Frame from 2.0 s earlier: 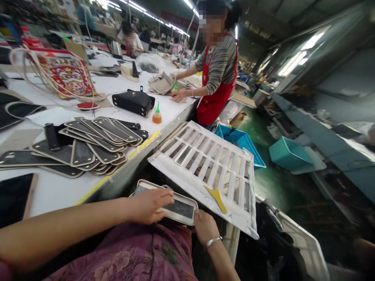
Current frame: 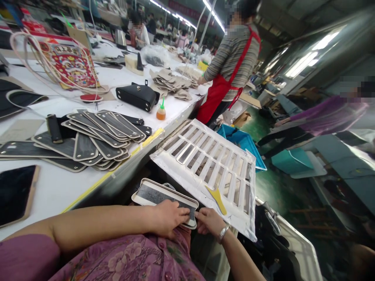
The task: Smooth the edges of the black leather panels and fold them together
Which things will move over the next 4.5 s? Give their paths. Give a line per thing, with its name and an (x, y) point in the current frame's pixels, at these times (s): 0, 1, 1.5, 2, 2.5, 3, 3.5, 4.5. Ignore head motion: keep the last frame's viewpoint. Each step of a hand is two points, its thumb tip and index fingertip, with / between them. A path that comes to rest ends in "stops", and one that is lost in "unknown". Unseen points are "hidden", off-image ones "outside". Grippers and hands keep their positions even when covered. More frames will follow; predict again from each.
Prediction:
black leather bag with cream-edged grey base: (165, 203) (168, 201) (171, 210) (173, 210) (172, 211) (172, 208) (172, 213) (170, 209)
left hand: (177, 241)/(192, 216) (146, 187)/(141, 183) (181, 202)/(182, 203) (184, 206)/(188, 207) (185, 211)/(194, 204) (188, 200)/(188, 202) (184, 208)/(187, 206) (168, 201)/(180, 200)

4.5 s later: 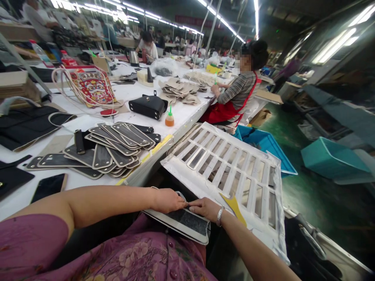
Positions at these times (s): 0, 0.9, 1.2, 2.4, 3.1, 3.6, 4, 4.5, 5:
black leather bag with cream-edged grey base: (178, 219) (172, 214) (169, 213) (174, 215) (175, 214) (172, 216) (173, 213) stops
left hand: (175, 210)/(188, 209) (150, 194)/(162, 194) (145, 193)/(159, 189) (184, 235)/(182, 234) (185, 227)/(183, 223) (182, 228)/(184, 225) (165, 217)/(162, 216) (164, 214)/(162, 212) (151, 206)/(150, 206)
right hand: (189, 209)/(184, 208) (165, 194)/(161, 197) (155, 188)/(155, 197) (202, 244)/(198, 241) (200, 236)/(202, 232) (187, 253)/(187, 233) (177, 244)/(183, 225) (167, 232)/(169, 218) (158, 228)/(161, 214)

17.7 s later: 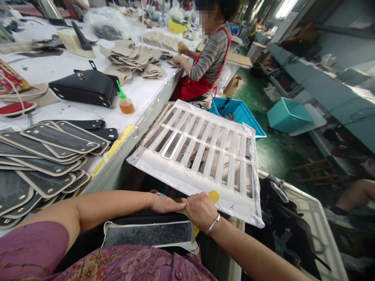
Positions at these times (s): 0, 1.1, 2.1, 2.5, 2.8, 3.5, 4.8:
yellow forked scraper tool: (202, 212) (192, 201) (195, 212) (191, 199) (187, 199) (226, 204) (216, 211)
right hand: (184, 199)/(188, 208) (170, 201)/(181, 202) (178, 198)/(185, 205) (171, 201)/(180, 203) (167, 200)/(175, 202) (224, 185)/(210, 198) (228, 193)/(209, 200)

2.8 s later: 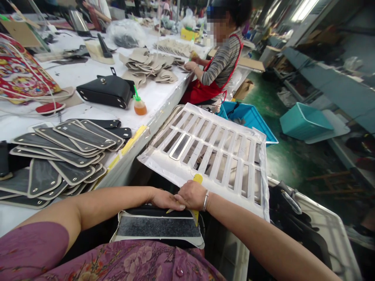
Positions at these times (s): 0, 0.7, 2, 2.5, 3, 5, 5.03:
black leather bag with cream-edged grey base: (158, 225) (158, 224) (159, 229) (159, 227) (160, 228) (161, 236) (160, 236)
yellow forked scraper tool: (193, 197) (232, 204) (222, 209) (216, 193) (213, 193) (220, 195) (220, 195)
right hand: (175, 197)/(182, 200) (231, 185)/(216, 198) (234, 193)/(215, 198) (218, 186)/(219, 180) (216, 183)/(211, 182) unknown

